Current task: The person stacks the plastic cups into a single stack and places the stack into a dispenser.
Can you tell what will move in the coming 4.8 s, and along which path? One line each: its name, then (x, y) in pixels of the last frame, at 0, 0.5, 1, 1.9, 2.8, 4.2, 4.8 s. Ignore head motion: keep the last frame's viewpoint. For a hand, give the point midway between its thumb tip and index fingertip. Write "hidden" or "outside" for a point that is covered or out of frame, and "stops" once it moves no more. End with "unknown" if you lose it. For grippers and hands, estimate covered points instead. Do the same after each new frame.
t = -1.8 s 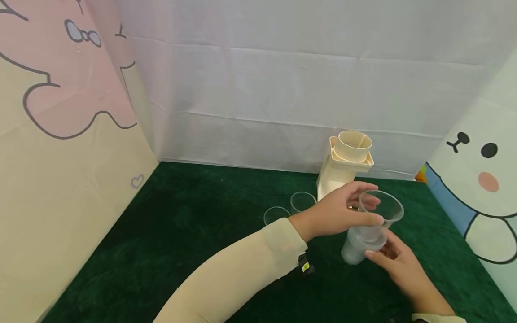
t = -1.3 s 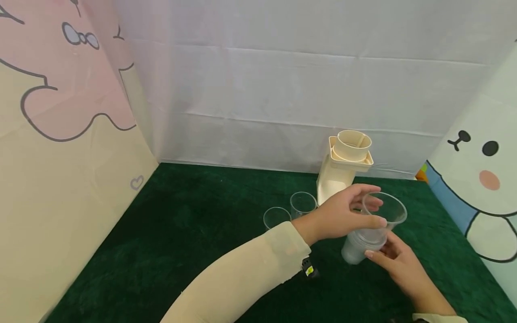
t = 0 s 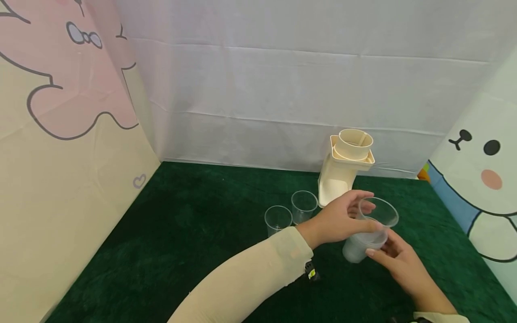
clear plastic cup: (374, 221) (372, 224) (369, 230) (367, 232) hidden hidden hidden
left hand: (375, 210) (373, 214) (369, 222) (364, 223) (324, 210) (279, 214) (279, 216)

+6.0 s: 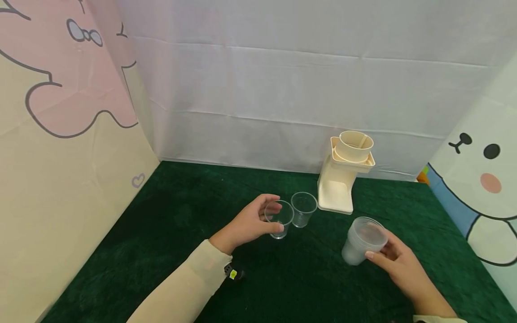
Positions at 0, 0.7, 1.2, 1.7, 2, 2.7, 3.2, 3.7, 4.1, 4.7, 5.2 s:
clear plastic cup: (279, 218) (293, 227) (303, 229) (318, 223) (328, 220) (360, 208) (378, 211) (380, 211) (380, 211) (375, 218) (372, 224)
left hand: (280, 212) (295, 222) (303, 223) (315, 217) (326, 213) (359, 202) (378, 202) (383, 201) (383, 202) (377, 210) (375, 217)

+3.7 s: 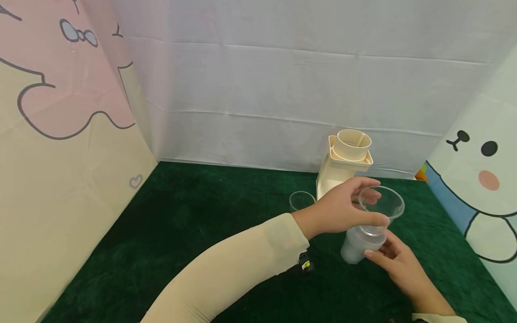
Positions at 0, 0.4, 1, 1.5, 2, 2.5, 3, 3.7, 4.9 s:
clear plastic cup: (377, 211) (377, 211) (372, 219) (369, 225) (367, 230) (365, 234) (365, 233) hidden hidden
left hand: (381, 200) (381, 201) (375, 209) (374, 216) (372, 221) (369, 229) (367, 229) (354, 222) (308, 191)

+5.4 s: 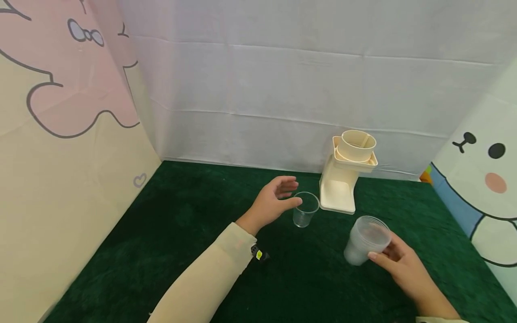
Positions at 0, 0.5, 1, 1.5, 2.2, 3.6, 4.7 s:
clear plastic cup: (305, 209) (305, 209) (307, 208) (307, 206) (307, 205) (340, 207) (382, 210)
left hand: (297, 189) (300, 195) (309, 203) (309, 202) (310, 200) (343, 202) (385, 204)

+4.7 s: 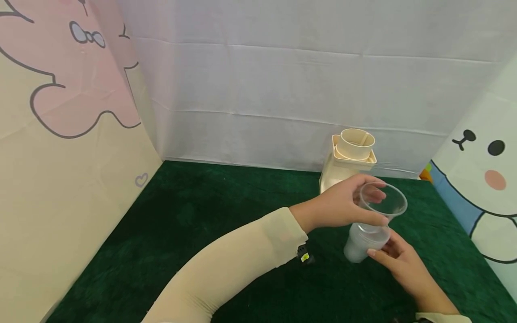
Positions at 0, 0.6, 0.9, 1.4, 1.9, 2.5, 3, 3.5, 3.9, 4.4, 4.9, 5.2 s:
clear plastic cup: (379, 207) (382, 210) (378, 217) (373, 225) (371, 229) hidden hidden hidden hidden hidden hidden hidden
stack of clear plastic cups: (364, 241) (366, 241) (365, 242) (364, 243) (367, 238) (368, 236) (367, 237) (368, 236) (365, 232) (364, 216) (369, 184) (370, 160)
left hand: (383, 202) (386, 204) (383, 210) (377, 219) (370, 224) (360, 228) (356, 232) (358, 234) (358, 229) (357, 211) (361, 176) (363, 151)
right hand: (369, 234) (370, 234) (370, 234) (370, 235) (370, 235) (370, 235) (377, 237) (375, 235) (372, 229) (373, 213) (379, 178) (379, 154)

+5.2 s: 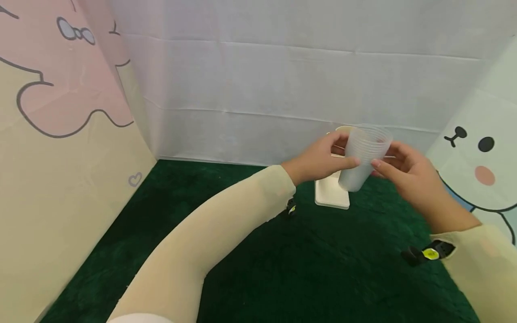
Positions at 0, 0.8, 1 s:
stack of clear plastic cups: (364, 158) (369, 119) (368, 114)
left hand: (357, 150) (360, 112) (360, 107)
right hand: (372, 152) (375, 114) (375, 109)

